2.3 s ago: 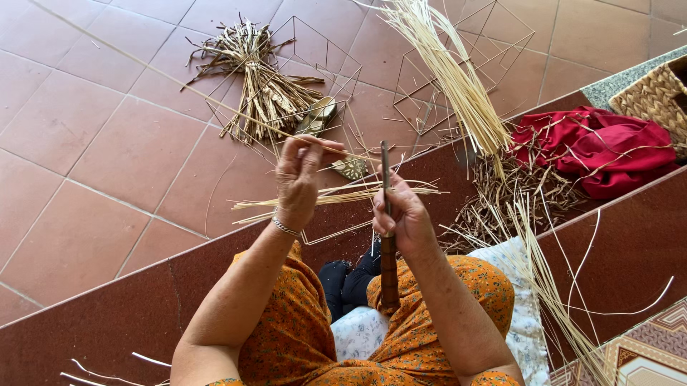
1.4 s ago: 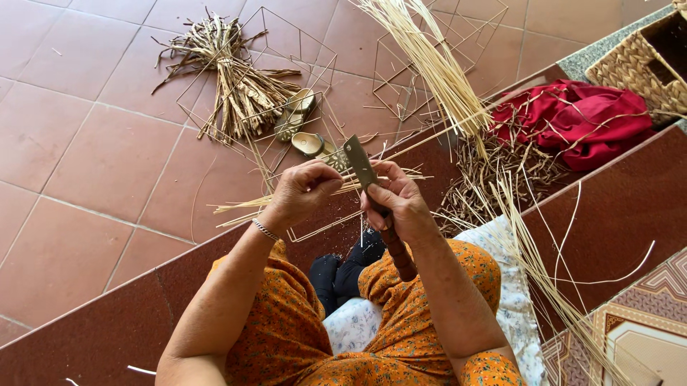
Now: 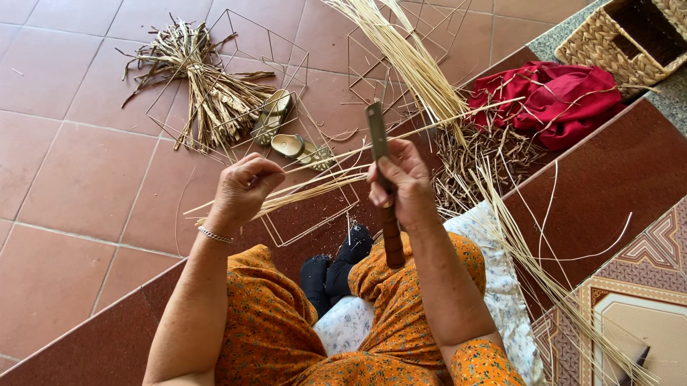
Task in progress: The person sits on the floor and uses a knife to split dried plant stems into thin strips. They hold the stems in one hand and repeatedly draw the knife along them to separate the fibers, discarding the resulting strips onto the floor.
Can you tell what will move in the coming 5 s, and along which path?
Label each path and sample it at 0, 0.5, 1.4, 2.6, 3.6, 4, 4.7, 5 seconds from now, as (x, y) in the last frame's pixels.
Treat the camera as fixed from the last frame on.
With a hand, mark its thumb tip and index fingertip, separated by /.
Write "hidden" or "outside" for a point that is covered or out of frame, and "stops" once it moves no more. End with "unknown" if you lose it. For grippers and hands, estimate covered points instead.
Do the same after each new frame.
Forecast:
wooden-handled knife: (384, 186) (355, 208) (351, 205) (344, 185) (397, 177) (364, 194) (390, 183) (426, 164)
thin pale plant strip: (354, 152) (365, 145) (371, 151) (392, 124) (359, 166) (319, 175) (277, 188) (258, 180)
left hand: (284, 177)/(282, 174) (301, 177)/(301, 174) (306, 188)/(310, 181) (275, 182)/(277, 174) (281, 181)/(279, 177) (308, 183)/(309, 176) (285, 184)/(285, 180) (272, 179)/(274, 176)
right hand: (382, 158)/(382, 147) (341, 187)/(335, 165) (341, 186)/(334, 168) (341, 167)/(335, 161) (396, 150)/(393, 146) (357, 168)/(353, 163) (388, 156)/(383, 151) (434, 135)/(425, 123)

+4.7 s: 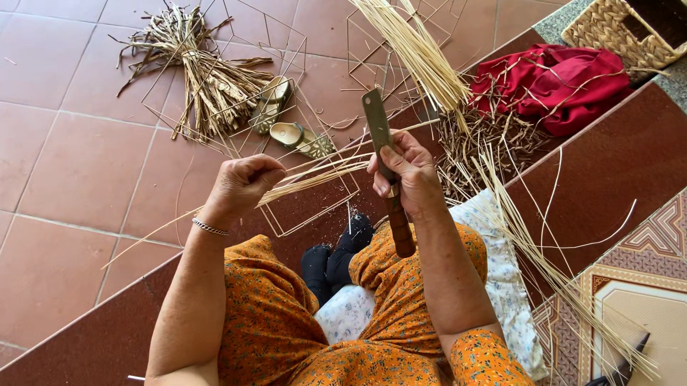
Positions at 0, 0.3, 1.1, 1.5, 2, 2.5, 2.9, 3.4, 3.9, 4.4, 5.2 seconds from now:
wooden-handled knife: (389, 174) (427, 154) (409, 167) (368, 196) (364, 191) (398, 182) (458, 156) (377, 196) (396, 184) (391, 186) (372, 198)
thin pale plant strip: (274, 179) (255, 172) (422, 115) (443, 123) (354, 148) (314, 164) (299, 124) (403, 131) (403, 122) (400, 123) (399, 136)
left hand: (282, 175)/(282, 172) (269, 170)/(271, 167) (286, 176)/(289, 173) (303, 178)/(306, 175) (298, 177)/(301, 173) (288, 178)/(290, 176) (269, 154)/(270, 152) (326, 171)/(328, 166) (309, 172)/(313, 167) (308, 175)/(312, 170) (308, 178)/(308, 175)
right hand: (387, 146)/(382, 141) (435, 124)/(425, 111) (411, 134)/(406, 122) (356, 170)/(346, 154) (355, 166)/(345, 150) (395, 151)/(386, 133) (477, 118)/(474, 101) (365, 165)/(355, 144) (393, 142)/(388, 136) (384, 151)/(377, 132) (360, 166)/(351, 155)

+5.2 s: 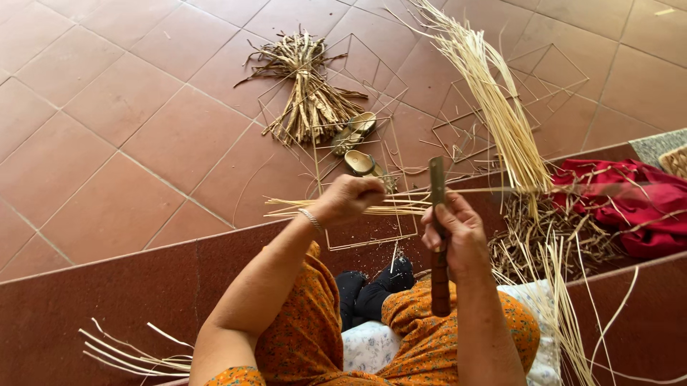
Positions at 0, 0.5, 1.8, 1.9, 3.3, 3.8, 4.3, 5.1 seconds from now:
wooden-handled knife: (439, 237) (422, 233) (423, 235) (429, 231) (479, 219) (487, 214) (518, 232) (485, 226)
thin pale plant strip: (483, 190) (396, 192) (420, 190) (409, 189) (462, 173) (545, 287) hidden hidden
left hand: (382, 199)/(383, 196) (382, 196)/(383, 192) (382, 198)/(388, 192) (376, 197)/(383, 192) (347, 169)/(350, 163) (475, 219)/(478, 225) (533, 306)/(558, 292) (339, 201)/(338, 197)
right hand: (438, 205)/(432, 192) (424, 204)/(419, 187) (420, 209)/(411, 185) (429, 206)/(422, 183) (498, 197)/(502, 173) (494, 209)/(508, 176) (530, 223)/(526, 188) (496, 204)/(495, 183)

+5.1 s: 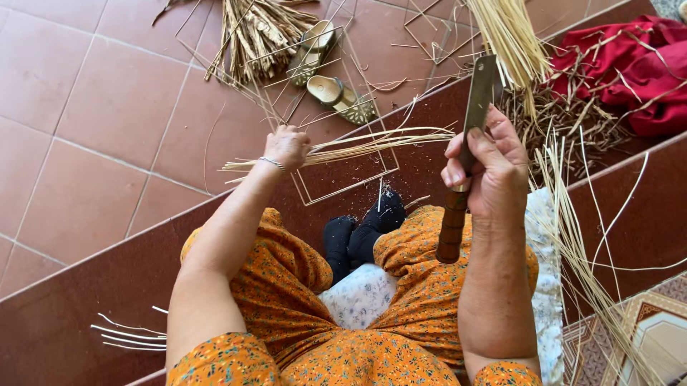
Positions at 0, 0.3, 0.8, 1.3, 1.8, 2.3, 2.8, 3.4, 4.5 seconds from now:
wooden-handled knife: (466, 161) (463, 161) (437, 176) (412, 180) (385, 193) (429, 175) (383, 190) (435, 167) (445, 165)
wider pale plant strip: hidden (334, 138) (370, 100) (426, 124) (434, 112) (432, 116) (411, 130) (375, 129) (323, 150)
left hand: (309, 149)/(307, 145) (309, 147)/(313, 147) (310, 125)/(309, 122) (349, 143)/(347, 137) (353, 151)/(354, 144) (323, 152)/(325, 148) (353, 148)/(353, 139) (310, 147)/(310, 142) (302, 157)/(306, 153)
right hand: (476, 130)/(475, 101) (473, 129)/(472, 100) (441, 138)/(435, 110) (408, 144)/(402, 127) (375, 163)/(365, 138) (432, 142)/(431, 116) (377, 161)/(377, 140) (438, 133)/(441, 116) (457, 128)/(456, 112)

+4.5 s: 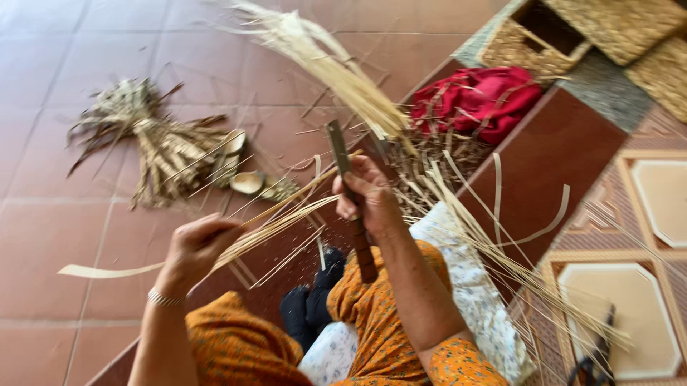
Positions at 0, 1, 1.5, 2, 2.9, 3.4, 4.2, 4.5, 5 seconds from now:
wooden-handled knife: (352, 203) (354, 201) (316, 232) (325, 223) (335, 222) (328, 241) (314, 248) (311, 252) (315, 247)
wider pale plant strip: (252, 222) (326, 172) (357, 149) (346, 160) (241, 229) (101, 222) (196, 198) (169, 227) (142, 237)
left hand: (238, 234)/(240, 230) (237, 235)/(242, 228) (273, 226)/(275, 219) (269, 228)/(274, 225) (253, 212)/(254, 207) (187, 199)/(189, 194) (235, 209)/(221, 203) (259, 203)/(254, 197) (252, 210)/(246, 200)
right hand: (349, 174)/(344, 163) (347, 174)/(342, 157) (300, 213)/(291, 208) (311, 203)/(306, 198) (327, 198)/(312, 171) (318, 195)/(295, 191) (306, 203)/(280, 194) (308, 209)/(274, 199) (304, 199)/(278, 192)

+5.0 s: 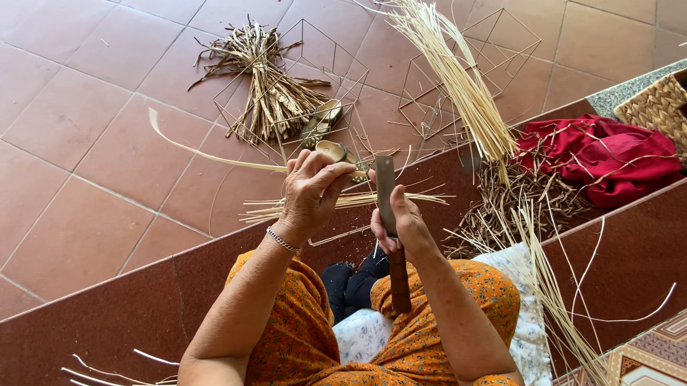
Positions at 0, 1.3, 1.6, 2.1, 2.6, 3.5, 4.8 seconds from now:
wooden-handled knife: (393, 234) (392, 242) (414, 242) (408, 247) (402, 249) (412, 249) (397, 254)
wider pale plant strip: (252, 165) (301, 177) (308, 188) (326, 203) (335, 210) (346, 217) (357, 225)
left hand: (353, 177)/(353, 165) (366, 224)/(368, 210) (351, 212)/(355, 192) (351, 219)/(356, 204) (353, 224)/(358, 210) (353, 224)/(357, 213) (344, 227)/(346, 219)
right hand: (403, 185)/(374, 169) (403, 240)/(377, 222) (425, 239)/(401, 215) (433, 245)/(382, 210) (426, 246)/(369, 211) (433, 247)/(374, 207) (415, 240)/(384, 230)

